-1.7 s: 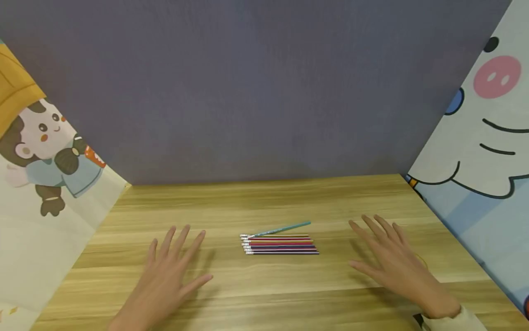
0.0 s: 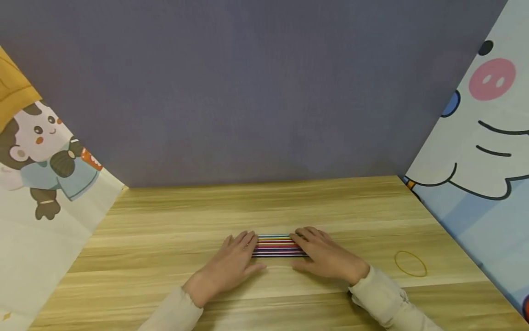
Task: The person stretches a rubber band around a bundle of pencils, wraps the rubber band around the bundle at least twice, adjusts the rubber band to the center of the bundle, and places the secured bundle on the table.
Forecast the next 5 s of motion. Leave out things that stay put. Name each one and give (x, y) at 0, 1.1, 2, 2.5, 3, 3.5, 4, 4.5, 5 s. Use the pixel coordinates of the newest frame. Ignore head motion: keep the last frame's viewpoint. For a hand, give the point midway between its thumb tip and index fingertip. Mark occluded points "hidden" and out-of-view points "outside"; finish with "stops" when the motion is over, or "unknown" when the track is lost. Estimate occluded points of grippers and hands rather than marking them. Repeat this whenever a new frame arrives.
left hand: (263, 252) (230, 219) (238, 225) (236, 222) (241, 223) (239, 219) (250, 233) (265, 256) (266, 256)
right hand: (294, 251) (319, 218) (312, 224) (317, 220) (313, 219) (316, 213) (310, 239) (298, 253) (295, 257)

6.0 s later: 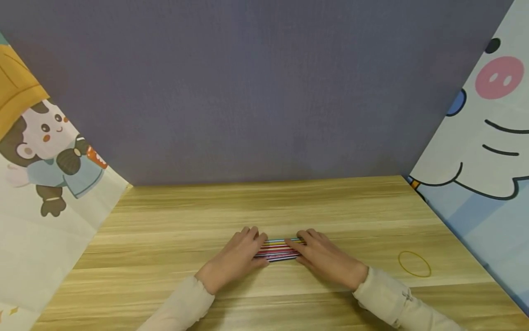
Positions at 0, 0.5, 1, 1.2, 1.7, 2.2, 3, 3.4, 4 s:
bundle of colored pencils: (279, 250) (281, 250) (282, 250) (282, 251) (284, 258) (281, 273) (286, 255) (284, 251) (280, 250)
left hand: (268, 255) (269, 254) (270, 256) (270, 259) (273, 269) (285, 288) (296, 267) (294, 262) (293, 256)
right hand: (294, 252) (296, 253) (301, 257) (302, 257) (305, 268) (301, 279) (298, 213) stops

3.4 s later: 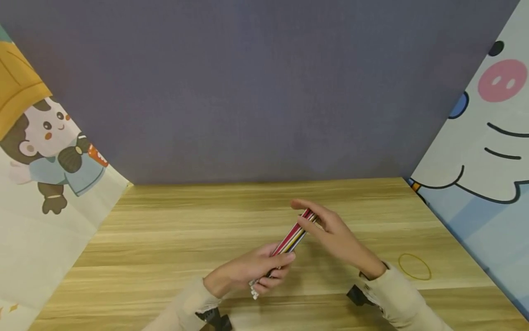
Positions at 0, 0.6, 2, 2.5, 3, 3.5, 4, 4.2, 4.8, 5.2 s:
bundle of colored pencils: (283, 252) (280, 251) (279, 251) (269, 250) (264, 247) stops
yellow rubber band: (415, 267) (415, 267) (415, 267) (415, 267) hidden hidden hidden hidden (400, 273) (387, 277)
left hand: (294, 263) (293, 257) (296, 256) (286, 250) (281, 244) stops
right hand: (298, 212) (297, 211) (300, 214) (339, 239) (392, 257) (402, 268) (409, 267) (409, 262) (401, 254) (390, 275)

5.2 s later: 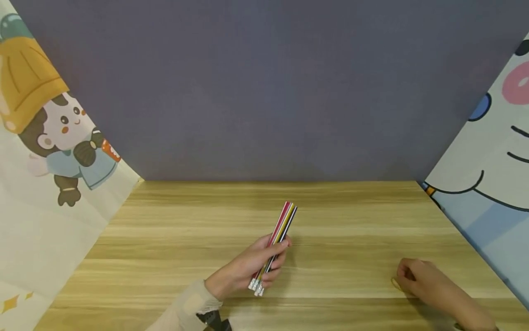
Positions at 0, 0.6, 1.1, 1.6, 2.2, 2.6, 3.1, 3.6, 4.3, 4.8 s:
bundle of colored pencils: (274, 248) (274, 249) (274, 249) (274, 249) (274, 248) (276, 250) (282, 259) (286, 266) (281, 259) (270, 246)
yellow rubber band: (398, 283) (395, 278) (394, 255) (382, 256) (368, 257) (342, 229) (318, 222) (309, 236) (303, 237) (297, 223)
left hand: (291, 247) (291, 247) (291, 248) (291, 248) (292, 247) (294, 251) (300, 261) (303, 269) (297, 268) (290, 252)
right hand: (402, 282) (399, 274) (402, 238) unknown

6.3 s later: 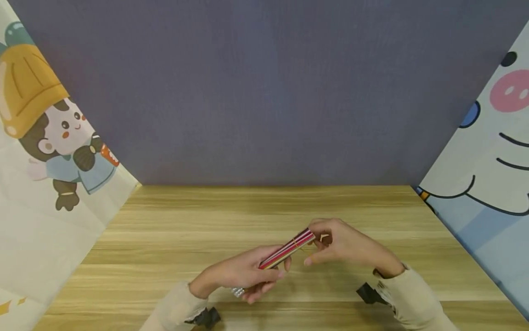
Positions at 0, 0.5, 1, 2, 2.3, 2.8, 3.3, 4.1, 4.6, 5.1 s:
bundle of colored pencils: (274, 261) (273, 262) (264, 254) (262, 242) (265, 244) (262, 240) (266, 242) (276, 267) (274, 271) (263, 249)
yellow rubber band: (308, 242) (298, 250) (285, 242) (286, 225) (291, 229) (290, 218) (296, 224) (301, 258) (296, 261) (276, 241)
left hand: (288, 276) (280, 276) (263, 260) (278, 251) (282, 256) (280, 251) (283, 254) (280, 276) (271, 276) (256, 258)
right hand: (310, 257) (296, 254) (290, 251) (289, 248) (293, 242) (300, 227) (304, 236) (299, 268) (302, 265) (291, 238)

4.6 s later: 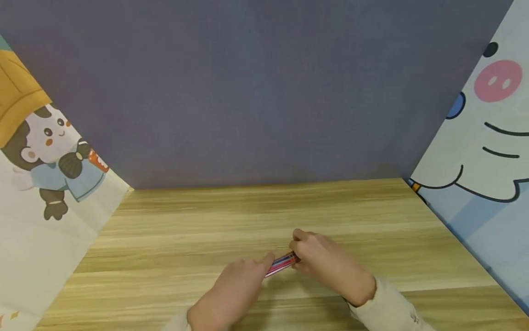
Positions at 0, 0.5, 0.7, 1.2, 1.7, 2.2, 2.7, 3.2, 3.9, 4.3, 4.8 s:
bundle of colored pencils: (269, 270) (257, 249) (263, 252) (264, 230) (260, 230) (263, 228) (270, 231) (276, 236) (278, 237) (279, 239) (280, 242)
yellow rubber band: (291, 258) (270, 240) (282, 241) (296, 221) (293, 224) (291, 224) (293, 228) (294, 233) (294, 234) (296, 236) (297, 239)
left hand: (266, 275) (251, 258) (260, 259) (255, 227) (232, 198) (231, 200) (237, 207) (243, 211) (246, 217) (247, 221) (246, 224)
right hand: (297, 263) (284, 237) (286, 229) (299, 218) (295, 223) (299, 226) (296, 231) (293, 237) (298, 236) (299, 240) (297, 243)

